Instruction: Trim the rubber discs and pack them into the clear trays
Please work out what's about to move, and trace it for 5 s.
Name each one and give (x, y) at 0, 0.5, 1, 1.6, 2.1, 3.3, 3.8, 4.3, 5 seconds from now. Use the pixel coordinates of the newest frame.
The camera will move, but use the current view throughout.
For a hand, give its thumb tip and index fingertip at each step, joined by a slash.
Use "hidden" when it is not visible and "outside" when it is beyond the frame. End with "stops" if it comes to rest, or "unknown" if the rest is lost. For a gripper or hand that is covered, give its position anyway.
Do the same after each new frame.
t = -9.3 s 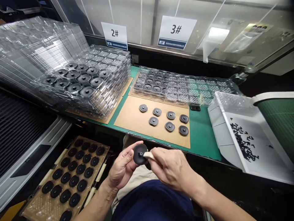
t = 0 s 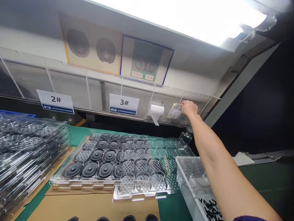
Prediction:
white paper slip: (179, 107) (182, 102) (114, 149) hidden hidden hidden hidden hidden hidden
right hand: (178, 107)/(181, 106) (187, 100)/(187, 101) (113, 143)/(130, 147) unknown

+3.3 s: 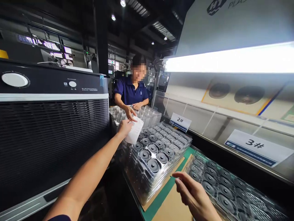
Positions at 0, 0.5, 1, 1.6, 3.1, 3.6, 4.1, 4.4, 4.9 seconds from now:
black rubber disc: (197, 214) (197, 214) (197, 214) (195, 210) hidden hidden outside outside outside
white paper slip: (134, 130) (144, 107) (144, 107) (144, 107) (144, 107) (144, 107) (144, 107) (144, 107) hidden

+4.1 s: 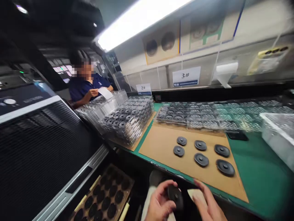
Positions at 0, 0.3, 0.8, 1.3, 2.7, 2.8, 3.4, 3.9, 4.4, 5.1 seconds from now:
black rubber disc: (175, 196) (168, 196) (172, 211) (169, 215) (165, 210) (164, 211) (160, 204) (159, 206) (152, 190) (156, 198)
cream wedge-shaped trimming tool: (197, 196) (181, 199) (183, 216) (179, 214) (164, 201) (159, 208) (158, 196) (156, 201) (162, 194) (165, 204)
left hand: (171, 205)/(170, 181) (164, 196)/(165, 181) (163, 195)/(170, 193) (162, 195)/(171, 197) (157, 190)/(169, 198) (155, 189)/(168, 195) (152, 187)/(161, 189) (151, 189)/(162, 189) (145, 193)/(147, 177) (147, 190)/(153, 182)
right hand: (191, 187)/(192, 178) (184, 201)/(178, 199) (183, 216)/(181, 220) (179, 214)/outside (165, 199)/(159, 199) (164, 201)/(159, 200) (160, 197)/(158, 199) (158, 200)/(155, 200) (159, 196)/(159, 199) (163, 202)/(164, 206)

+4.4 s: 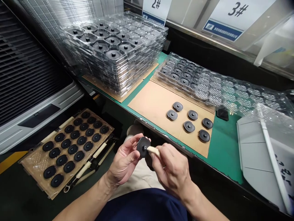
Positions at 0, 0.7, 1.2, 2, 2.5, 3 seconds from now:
black rubber disc: (144, 147) (145, 153) (145, 151) (144, 163) (143, 146) (140, 156)
cream wedge-shaped trimming tool: (153, 150) (153, 158) (156, 154) (147, 155) (147, 152) (144, 149)
left hand: (140, 152)/(141, 135) (139, 148)/(145, 140) (140, 147)/(145, 139) (141, 147)/(148, 161) (142, 157)/(141, 139) (135, 148)/(143, 145)
right hand: (155, 155)/(153, 158) (157, 160)/(155, 163) (158, 157)/(158, 161) (151, 158)/(150, 159) (148, 154)/(152, 164) (150, 153)/(150, 157)

